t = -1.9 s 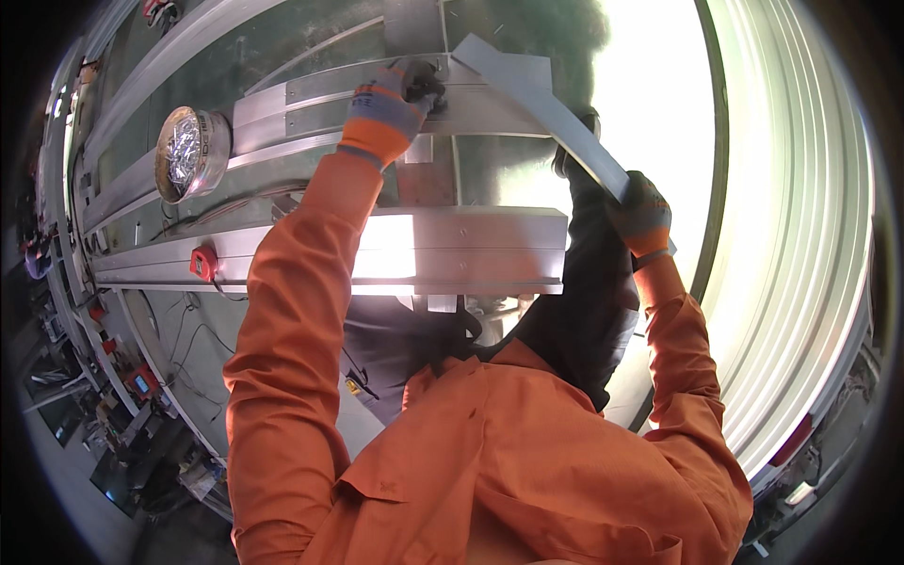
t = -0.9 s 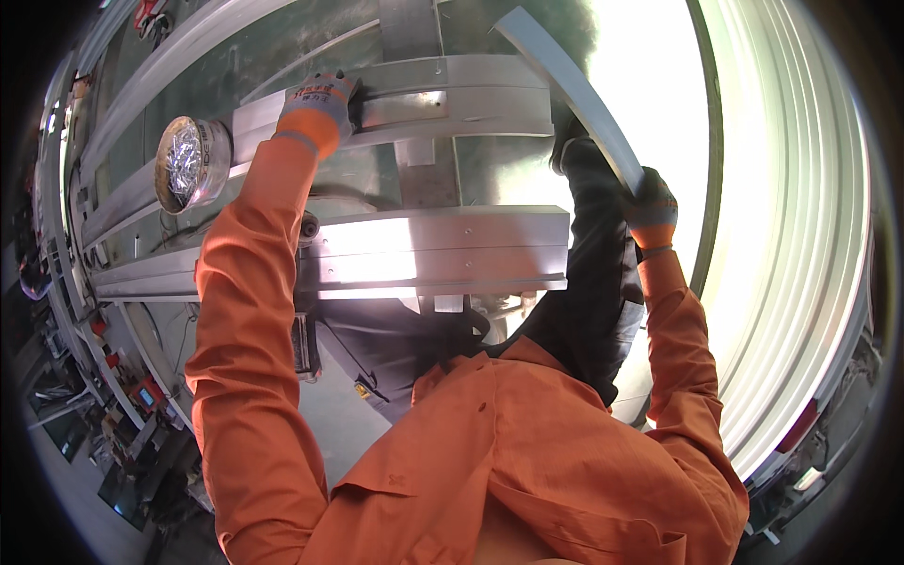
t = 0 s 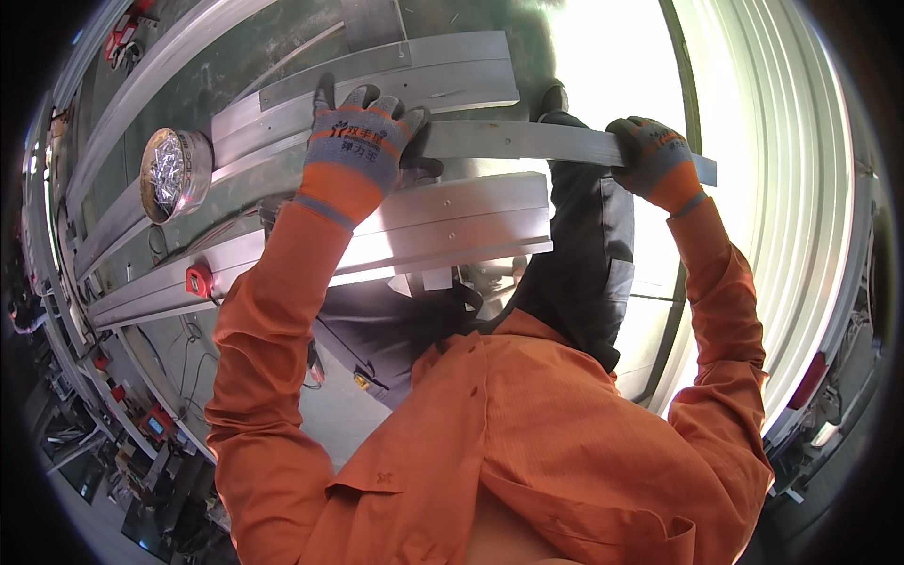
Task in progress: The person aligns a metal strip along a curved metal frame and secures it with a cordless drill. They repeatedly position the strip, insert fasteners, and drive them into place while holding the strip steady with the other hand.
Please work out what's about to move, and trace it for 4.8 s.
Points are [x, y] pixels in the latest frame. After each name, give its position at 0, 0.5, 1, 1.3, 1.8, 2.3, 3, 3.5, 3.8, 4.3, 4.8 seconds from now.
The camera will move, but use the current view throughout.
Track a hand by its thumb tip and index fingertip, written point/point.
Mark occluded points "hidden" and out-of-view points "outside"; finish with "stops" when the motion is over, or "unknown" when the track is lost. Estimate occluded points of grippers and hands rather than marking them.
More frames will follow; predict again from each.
long flat metal strip: [544, 141] [634, 111] [620, 111] [576, 104] [563, 89] [553, 81] [582, 94] [578, 94] [575, 93] stops
silver blind rivet: hidden hidden hidden hidden [452, 99] [319, 155] [265, 147] [235, 144] hidden hidden hidden
left hand: [418, 163]/[424, 103] [598, 100]/[601, 90] [579, 105]/[578, 90] [480, 104]/[470, 67] [442, 99]/[435, 79] [299, 173]/[308, 147] [234, 197]/[230, 184] [248, 140]/[243, 128] [246, 158]/[244, 148] [257, 155]/[250, 147] [257, 158]/[253, 148]
right hand: [616, 152]/[616, 141] [731, 154]/[730, 143] [703, 136]/[702, 125] [668, 119]/[663, 107] [605, 93]/[605, 88] [577, 90]/[590, 80] [619, 99]/[615, 90] [593, 94]/[587, 85] [580, 93]/[579, 88] [573, 95]/[572, 87] [572, 93]/[561, 83]

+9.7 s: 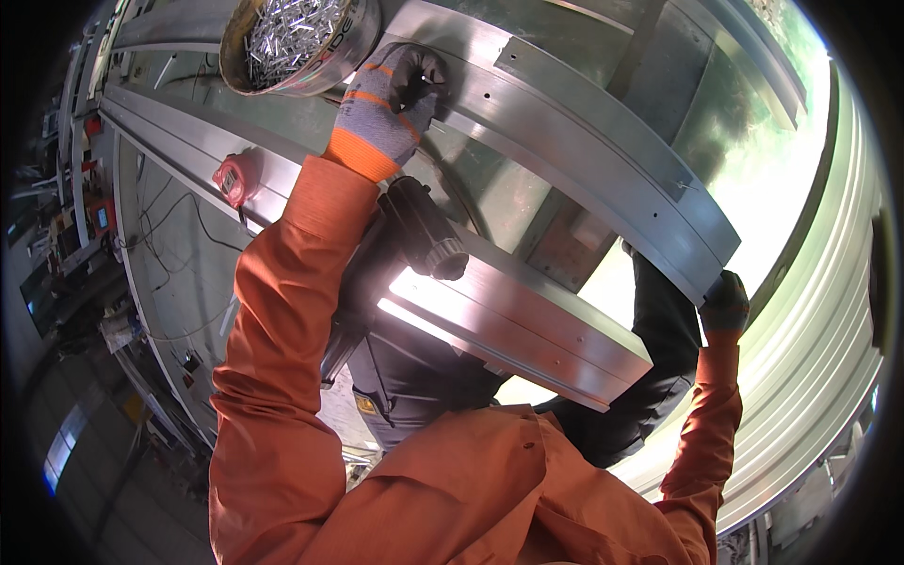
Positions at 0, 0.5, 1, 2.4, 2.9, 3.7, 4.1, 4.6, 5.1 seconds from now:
long flat metal strip: [713, 284] [705, 275] stops
gray pneumatic rivet gun: [383, 260] [383, 260] [383, 260] [395, 225] [351, 211] [285, 243] [350, 84] [315, 74] [350, 73]
left hand: [432, 96]/[436, 75] [458, 91]/[467, 80] [464, 88]/[468, 74] [391, 230]/[377, 150] [358, 227]/[351, 165] [298, 212]/[308, 196] [359, 94]/[387, 33] [349, 67]/[363, 35] [360, 67]/[377, 26]
right hand: [701, 285]/[715, 276] [698, 281]/[710, 272] [700, 276]/[707, 258] [700, 277]/[706, 265] [696, 275]/[706, 262] [715, 283]/[716, 278] stops

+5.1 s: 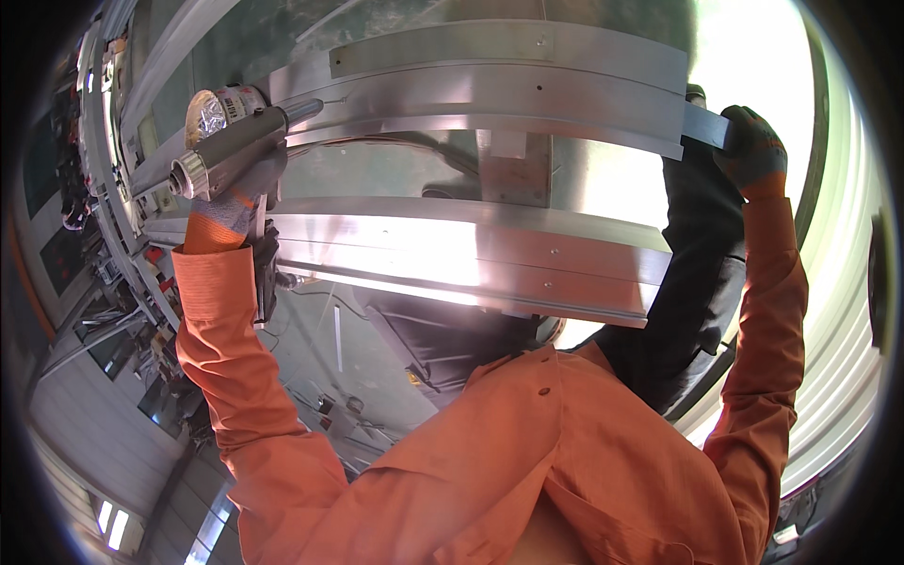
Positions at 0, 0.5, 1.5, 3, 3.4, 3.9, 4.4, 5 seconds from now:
long flat metal strip: [705, 127] [706, 129] [712, 136] [706, 126] [708, 113] [701, 108] [708, 114] [704, 118]
gray pneumatic rivet gun: [246, 158] [245, 154] [263, 136] [267, 149] [239, 260] [340, 125] [339, 182] [339, 182]
left hand: [263, 143]/[260, 110] [274, 126]/[263, 101] [272, 163]/[289, 108] [267, 190]/[273, 128] [278, 251]/[263, 192] [341, 128]/[301, 100] [246, 121]/[231, 120] [188, 128]/[183, 125]
right hand: [725, 141]/[725, 119] [721, 118]/[729, 129] [729, 148]/[730, 124] [721, 141]/[728, 124] [725, 132]/[725, 114] [720, 125]/[721, 113] [729, 133]/[729, 118] [715, 130]/[720, 119]

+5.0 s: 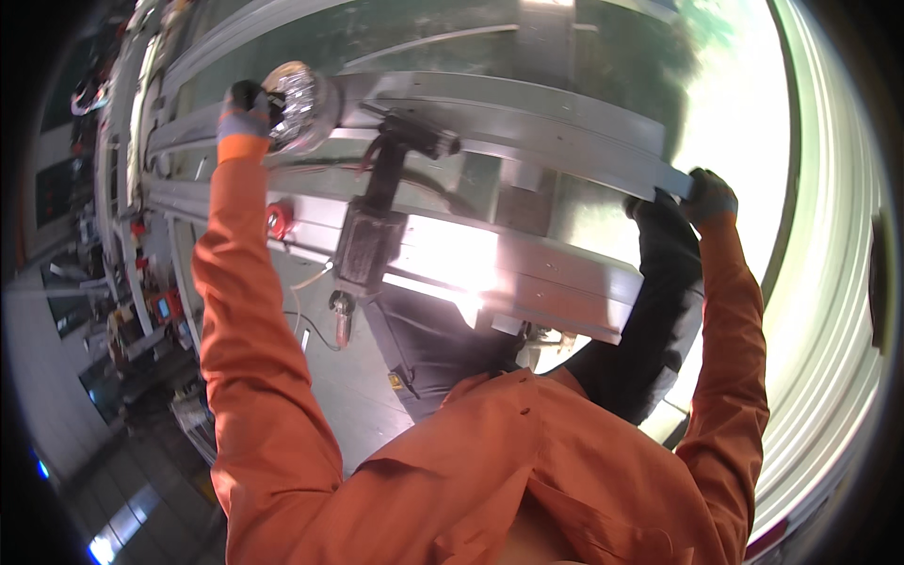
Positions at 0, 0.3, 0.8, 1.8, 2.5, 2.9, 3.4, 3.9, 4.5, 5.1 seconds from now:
long flat metal strip: [674, 181] [668, 178] [666, 182] [665, 179] [699, 201] [707, 206] [713, 211] [716, 212] [714, 212] [697, 203]
silver blind rivet: hidden hidden [530, 126] [549, 137] [523, 127] [526, 131] [527, 131] [528, 132] [528, 130] [539, 127]
left hand: [260, 95]/[254, 91] [420, 122]/[415, 115] [541, 134]/[540, 120] [540, 145]/[548, 136] [521, 134]/[520, 127] [526, 137]/[526, 129] [523, 137]/[526, 129] [525, 138]/[526, 129] [527, 135]/[526, 128] [533, 142]/[540, 128]
right hand: [682, 190]/[687, 181] [685, 189]/[688, 181] [685, 188]/[685, 180] [668, 191]/[675, 165] [724, 205]/[722, 201] [736, 212]/[735, 207] [745, 218]/[743, 214] [751, 222]/[749, 219] [750, 221]/[747, 215] [743, 217]/[741, 211]

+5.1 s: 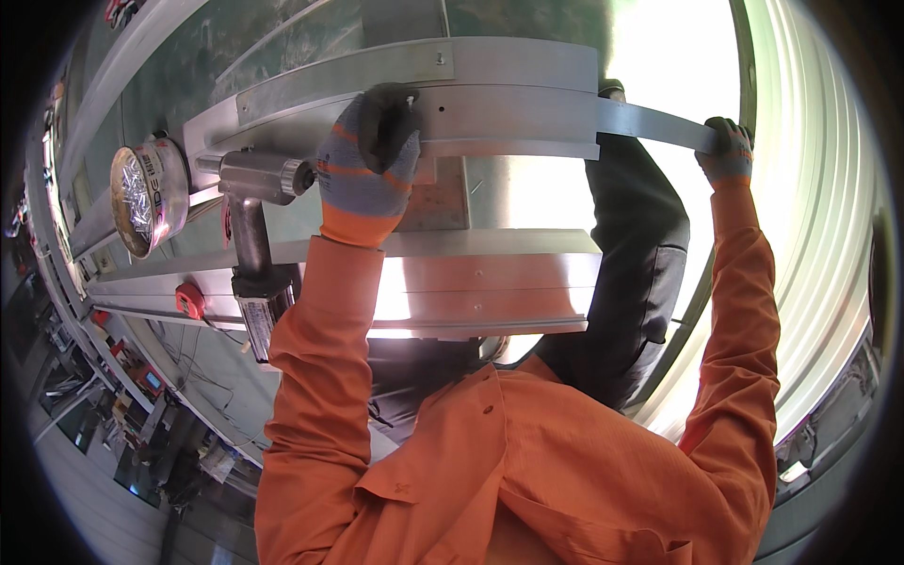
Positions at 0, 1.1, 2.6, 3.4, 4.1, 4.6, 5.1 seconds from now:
long flat metal strip: [650, 124] [642, 118] [631, 103] [625, 94] [613, 92] [615, 97] [611, 102]
gray pneumatic rivet gun: [253, 237] [253, 237] [253, 237] [246, 179] [260, 164] [268, 150] [373, 87]
silver blind rivet: [411, 102] hidden [431, 104] [431, 104] hidden hidden hidden
left hand: [408, 126]/[411, 104] [428, 129]/[424, 103] [446, 134]/[420, 81] [276, 211]/[224, 185] [296, 190]/[295, 123] [299, 190]/[308, 113] [389, 143]/[379, 122]
right hand: [710, 136]/[707, 129] [705, 135]/[702, 131] [700, 126]/[698, 115] [699, 119]/[697, 111] [691, 118]/[692, 108] [691, 122]/[692, 114] [687, 119]/[691, 117]

